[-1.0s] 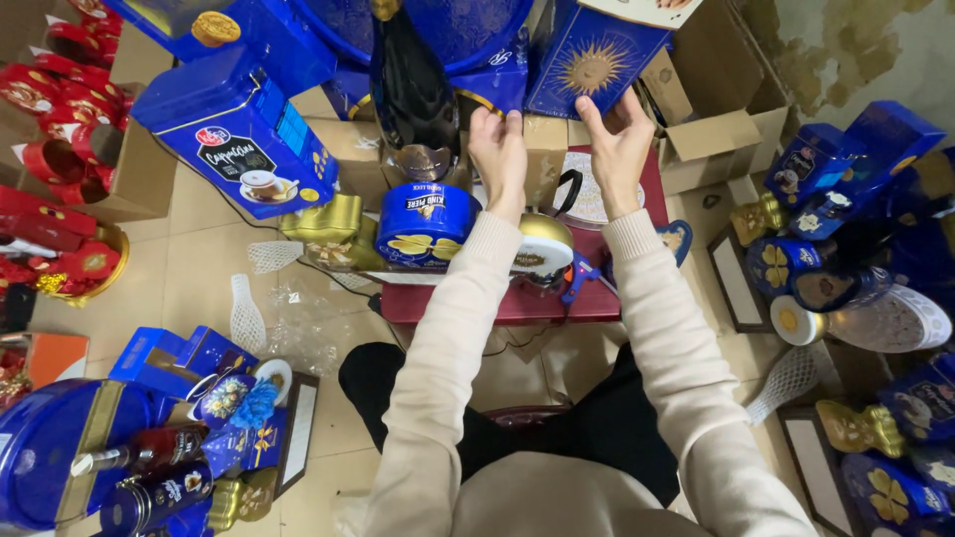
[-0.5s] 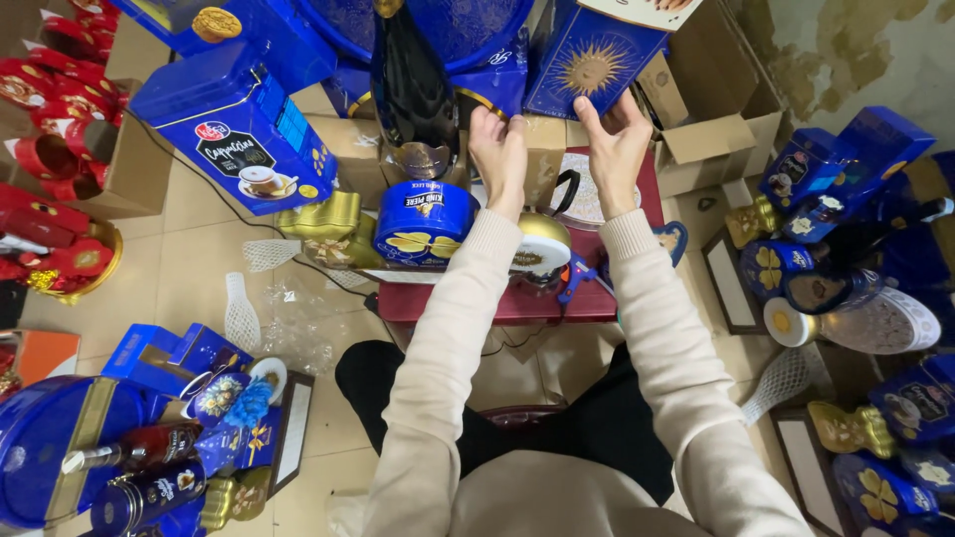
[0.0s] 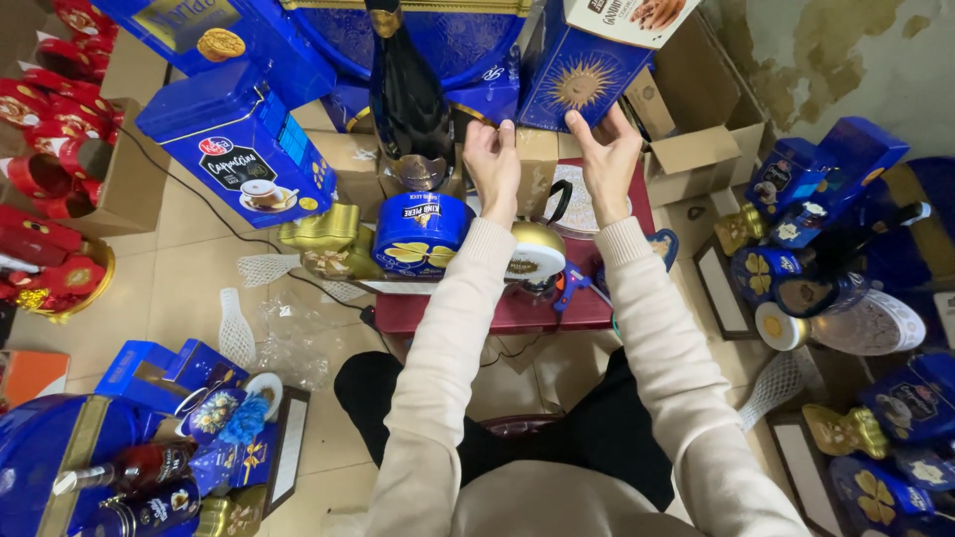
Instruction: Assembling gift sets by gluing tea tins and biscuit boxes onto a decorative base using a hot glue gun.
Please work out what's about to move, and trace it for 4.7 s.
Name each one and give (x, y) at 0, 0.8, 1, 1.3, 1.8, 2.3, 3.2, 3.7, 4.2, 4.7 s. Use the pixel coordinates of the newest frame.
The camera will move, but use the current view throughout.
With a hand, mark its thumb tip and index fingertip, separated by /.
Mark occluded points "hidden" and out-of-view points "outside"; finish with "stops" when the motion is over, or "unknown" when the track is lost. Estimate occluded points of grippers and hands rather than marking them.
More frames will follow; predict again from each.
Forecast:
left hand: (507, 127)/(504, 131) (506, 128)/(500, 130) (507, 129)/(501, 130) (508, 128)/(501, 126) (507, 127)/(499, 124) (489, 108)/(507, 121) (500, 116)/(505, 114) stops

